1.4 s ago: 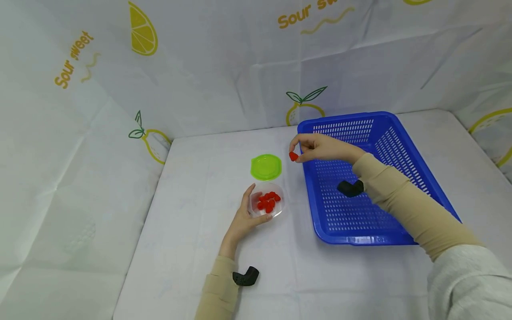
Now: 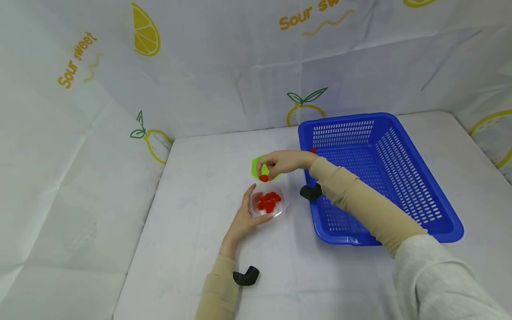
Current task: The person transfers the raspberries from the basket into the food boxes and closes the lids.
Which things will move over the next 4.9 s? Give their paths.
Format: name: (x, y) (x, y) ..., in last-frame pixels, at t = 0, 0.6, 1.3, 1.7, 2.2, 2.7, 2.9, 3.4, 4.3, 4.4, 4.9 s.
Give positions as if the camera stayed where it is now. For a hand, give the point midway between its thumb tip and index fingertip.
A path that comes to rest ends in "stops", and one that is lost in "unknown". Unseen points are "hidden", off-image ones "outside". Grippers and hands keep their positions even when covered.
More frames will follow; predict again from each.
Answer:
red raspberry: (264, 178) (263, 188) (262, 194) stops
right hand: (269, 178) (268, 189) (270, 191) (269, 191) (266, 185) (283, 153) (296, 142) (313, 134) (322, 151) (322, 153) (320, 156)

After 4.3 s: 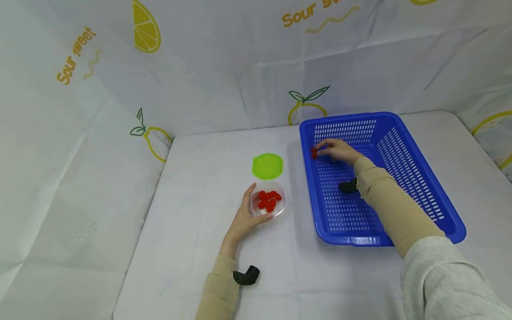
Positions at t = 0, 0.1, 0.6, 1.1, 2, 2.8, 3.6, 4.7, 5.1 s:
red raspberry: (314, 156) (314, 156) (315, 157) (316, 160) (317, 160) (315, 148) (293, 145) (260, 175) (259, 185)
right hand: (324, 151) (323, 152) (322, 155) (320, 158) (323, 159) (321, 148) (299, 146) (265, 176) (264, 186)

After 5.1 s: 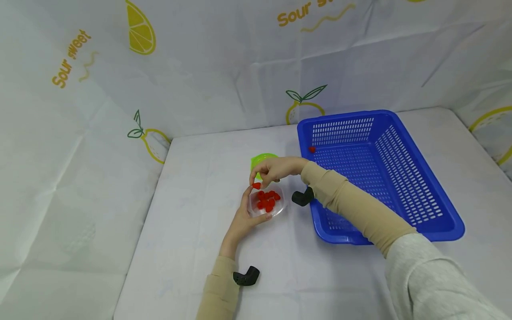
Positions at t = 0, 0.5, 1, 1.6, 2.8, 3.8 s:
red raspberry: (257, 186) (260, 189) (264, 190) (266, 194) hidden hidden
right hand: (262, 186) (265, 190) (270, 190) (269, 191) (294, 141) (319, 139)

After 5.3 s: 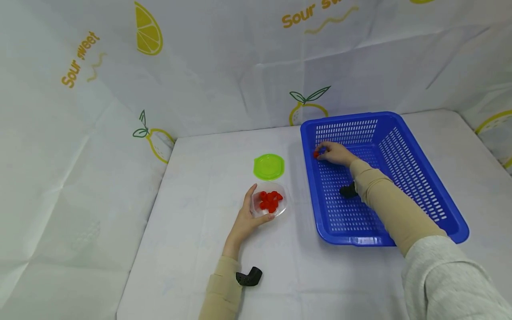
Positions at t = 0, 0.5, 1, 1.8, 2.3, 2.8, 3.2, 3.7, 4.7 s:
red raspberry: (316, 154) (317, 153) (318, 149) (314, 143) (293, 146) (275, 165) (270, 175) (266, 185) (271, 191)
right hand: (323, 155) (323, 154) (325, 151) (322, 143) (300, 145) (280, 165) (275, 175) (272, 186) (270, 181)

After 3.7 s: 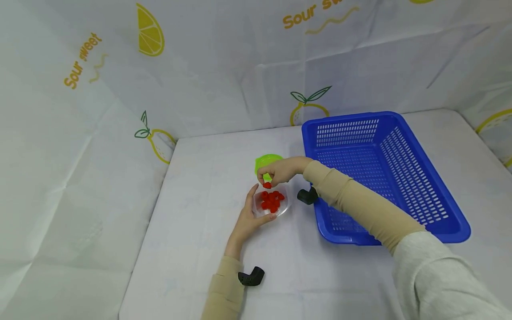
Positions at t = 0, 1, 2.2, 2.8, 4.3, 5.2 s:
left hand: (273, 200) (271, 199) (257, 179) (259, 170) (245, 159) (247, 157)
right hand: (273, 186) (272, 181) (277, 155) (280, 160) (296, 161) (295, 158)

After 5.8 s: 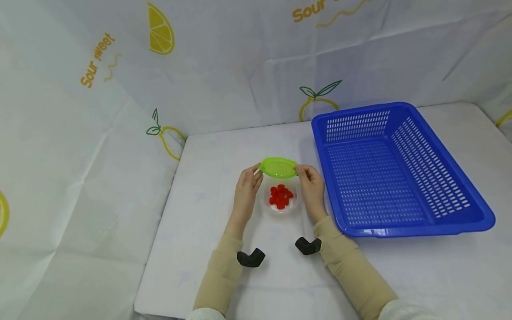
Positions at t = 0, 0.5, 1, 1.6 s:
green plastic lid: (278, 167) (278, 186) stops
left hand: (261, 168) (268, 186) (268, 192) (269, 186)
right hand: (303, 168) (300, 184) (299, 186) (298, 178)

